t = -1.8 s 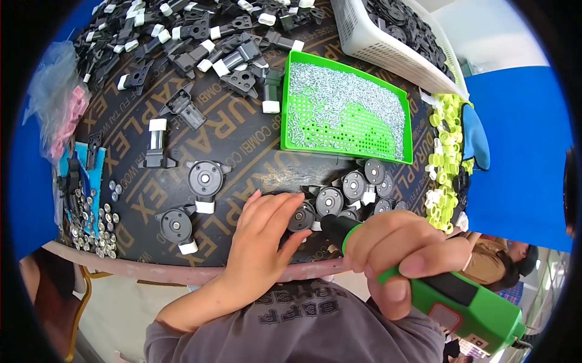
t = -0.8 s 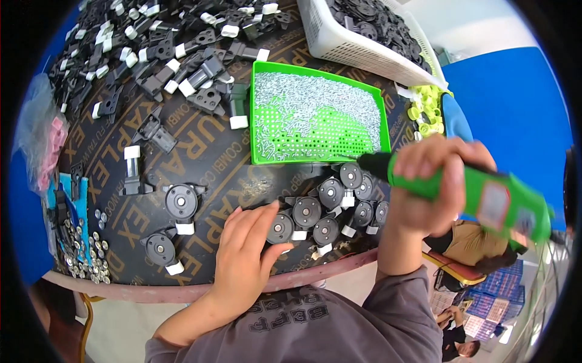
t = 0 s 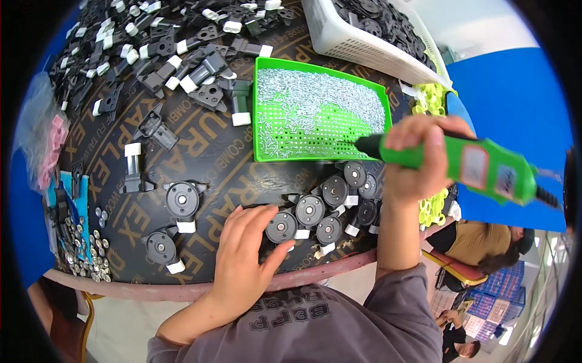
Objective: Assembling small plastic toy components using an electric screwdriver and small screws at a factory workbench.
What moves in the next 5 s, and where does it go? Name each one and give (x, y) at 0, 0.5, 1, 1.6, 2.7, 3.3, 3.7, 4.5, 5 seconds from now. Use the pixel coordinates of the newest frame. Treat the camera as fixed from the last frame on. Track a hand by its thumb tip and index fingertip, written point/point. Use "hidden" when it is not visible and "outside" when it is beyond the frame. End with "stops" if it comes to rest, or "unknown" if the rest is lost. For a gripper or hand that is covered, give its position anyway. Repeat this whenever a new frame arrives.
green electric screwdriver: (450, 161) (403, 316) (395, 305) (398, 300) (416, 295) (390, 314) (418, 294) (452, 149) (453, 155)
black round disc assembly with white tip: (281, 227) (285, 227) (283, 226) (284, 226) (277, 223) (282, 223) (280, 224) (309, 232) (309, 232)
black round disc assembly with white tip: (183, 200) (183, 200) (183, 200) (183, 200) (183, 200) (183, 200) (183, 200) (266, 219) (280, 226)
left hand: (286, 244)/(272, 209) (290, 245)/(277, 209) (289, 245)/(277, 208) (289, 242)/(277, 209) (287, 241)/(274, 202) (285, 241)/(277, 202) (288, 240)/(274, 202) (261, 240)/(257, 204) (282, 242)/(277, 208)
right hand: (436, 134)/(451, 119) (356, 327)/(394, 300) (339, 309)/(382, 282) (337, 307)/(375, 282) (401, 325)/(446, 292) (332, 321)/(367, 302) (394, 309)/(425, 272) (423, 115)/(435, 107) (435, 126)/(450, 116)

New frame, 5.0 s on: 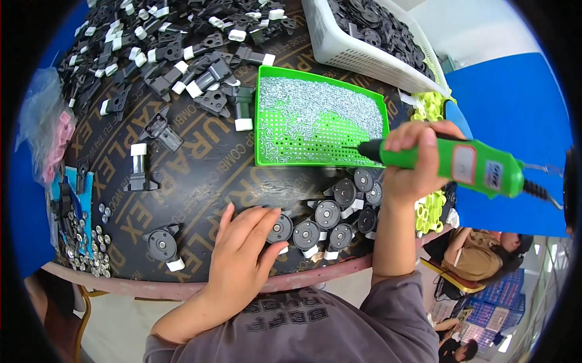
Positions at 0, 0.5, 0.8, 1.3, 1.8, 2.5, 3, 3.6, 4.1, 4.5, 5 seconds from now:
green electric screwdriver: (446, 161) (398, 304) (393, 297) (400, 287) (441, 155) (416, 284) (375, 312) (409, 286) (438, 150) (437, 151) (402, 304)
right hand: (428, 132)/(443, 123) (352, 313)/(390, 280) (333, 297)/(369, 272) (323, 290)/(346, 263) (420, 126)/(434, 117) (417, 320)/(449, 280) (328, 307)/(367, 288) (389, 292)/(430, 258) (416, 116)/(428, 108) (415, 116)/(426, 109) (379, 324)/(428, 296)

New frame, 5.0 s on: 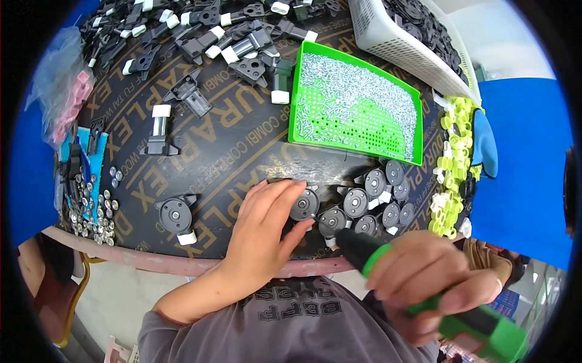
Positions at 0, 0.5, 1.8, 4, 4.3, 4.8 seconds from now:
green electric screwdriver: (436, 304) (418, 311) (479, 164) (484, 172) (475, 159) (490, 246)
black round disc assembly with white tip: (304, 205) (304, 205) (320, 199) stops
black round disc assembly with white tip: (176, 215) (176, 215) (249, 212) (284, 216) (284, 215) (289, 215)
left hand: (303, 223)/(303, 185) (305, 223)/(304, 184) (245, 232)/(244, 193) (305, 244)/(288, 194) (292, 236)/(284, 197) (293, 232)/(286, 196)
right hand: (409, 323)/(464, 297) (362, 306)/(404, 287) (463, 128)/(472, 121) (477, 138)/(491, 129) (461, 122)/(474, 116) (510, 240)/(530, 207)

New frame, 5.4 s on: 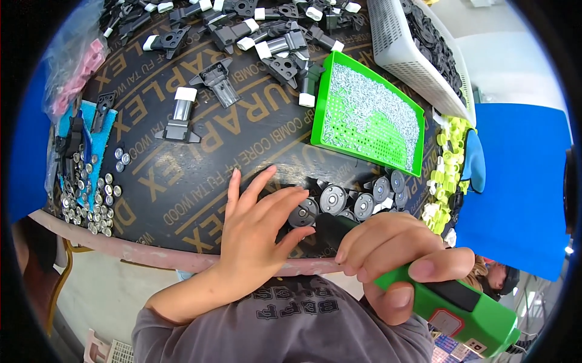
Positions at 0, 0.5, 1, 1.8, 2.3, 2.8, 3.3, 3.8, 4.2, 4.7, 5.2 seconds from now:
green electric screwdriver: (424, 296) (437, 285) (487, 167) (478, 163) (425, 305) (420, 306) (437, 306) (524, 243) (507, 258) stops
black round disc assembly with white tip: (344, 224) (344, 224) (344, 224) (344, 224) (344, 224) (344, 224) (344, 224) (344, 224) (357, 232) hidden hidden
black round disc assembly with white tip: (303, 212) (304, 212) (304, 214) (302, 214) (303, 211) (303, 210) (303, 210) (287, 192) (331, 222) (319, 215) (307, 215)
bunch of black disc assemblies: (385, 194) (385, 194) (385, 194) (385, 194) (385, 194) (385, 194) (385, 194) (385, 194) (364, 196) (347, 200) (332, 196)
left hand: (291, 230)/(305, 195) (302, 227)/(303, 194) (309, 231)/(303, 196) (306, 230)/(301, 196) (301, 229)/(304, 193) unknown
right hand: (392, 302)/(426, 265) (356, 280)/(402, 250) (479, 153)/(489, 142) (461, 140)/(472, 132) (389, 327)/(438, 301) (371, 312)/(407, 291) (383, 306)/(423, 272) (459, 201)/(486, 188) (354, 208)/(397, 180) (360, 197)/(382, 183) (350, 199)/(367, 183)

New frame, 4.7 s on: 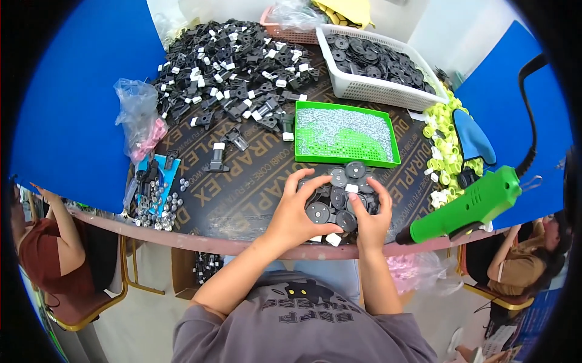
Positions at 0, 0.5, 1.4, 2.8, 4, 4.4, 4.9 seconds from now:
black round disc assembly with white tip: (317, 213) (304, 211) hidden hidden hidden hidden hidden
bunch of black disc assemblies: (340, 200) (321, 195) (173, 270) hidden hidden hidden hidden
small cluster of black disc assemblies: hidden (330, 171) (330, 171) (174, 284) hidden hidden hidden
black T-shaped plastic housing: (236, 140) (236, 140) (236, 140) (236, 140) (233, 184) (238, 176) (244, 174)
black plastic housing piece: hidden hidden hidden (135, 183) (134, 185) (137, 184) (208, 184)
left hand: (335, 231)/(328, 179) (322, 219)/(308, 177) (166, 281)/(158, 275) (153, 274)/(165, 266) (144, 192)/(131, 181) (142, 188)/(134, 179) (221, 196)/(213, 188)
right hand: (351, 196)/(368, 181) (334, 193)/(348, 181) (164, 291)/(160, 262) (192, 286)/(169, 250) (238, 194)/(244, 184) (246, 187)/(248, 175) (250, 186)/(253, 172)

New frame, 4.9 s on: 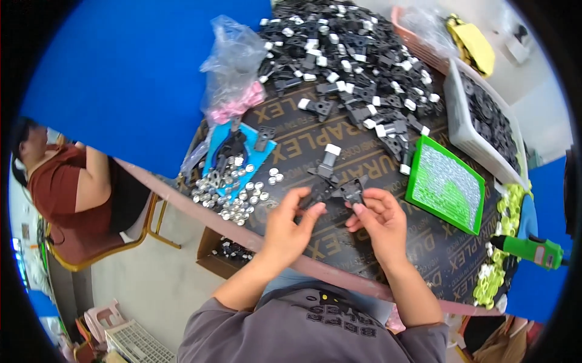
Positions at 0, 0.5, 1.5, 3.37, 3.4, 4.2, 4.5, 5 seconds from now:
black T-shaped plastic housing: (352, 192) (324, 214) (303, 219) stops
black triangular plate with holes: (265, 138) (265, 138) hidden (309, 198) (309, 199) (349, 195) stops
black plastic housing piece: (317, 194) (266, 184) (267, 204) (291, 189) (290, 191) hidden hidden hidden
black triangular plate with holes: hidden hidden hidden hidden hidden (211, 171) (235, 180) (324, 214)
left hand: (318, 207)/(309, 192) (256, 198)/(253, 189) (255, 197)/(270, 176) (285, 194)/(283, 171) (286, 195)/(285, 173) (213, 167)/(208, 160) (228, 181)/(230, 177) (307, 233)/(298, 190)
right hand: (355, 208)/(361, 192) (335, 213)/(340, 215) (265, 144)/(264, 132) (306, 207)/(315, 196) (306, 208)/(316, 199) (314, 232)/(326, 214) (302, 229)/(309, 206) (331, 221)/(337, 205)

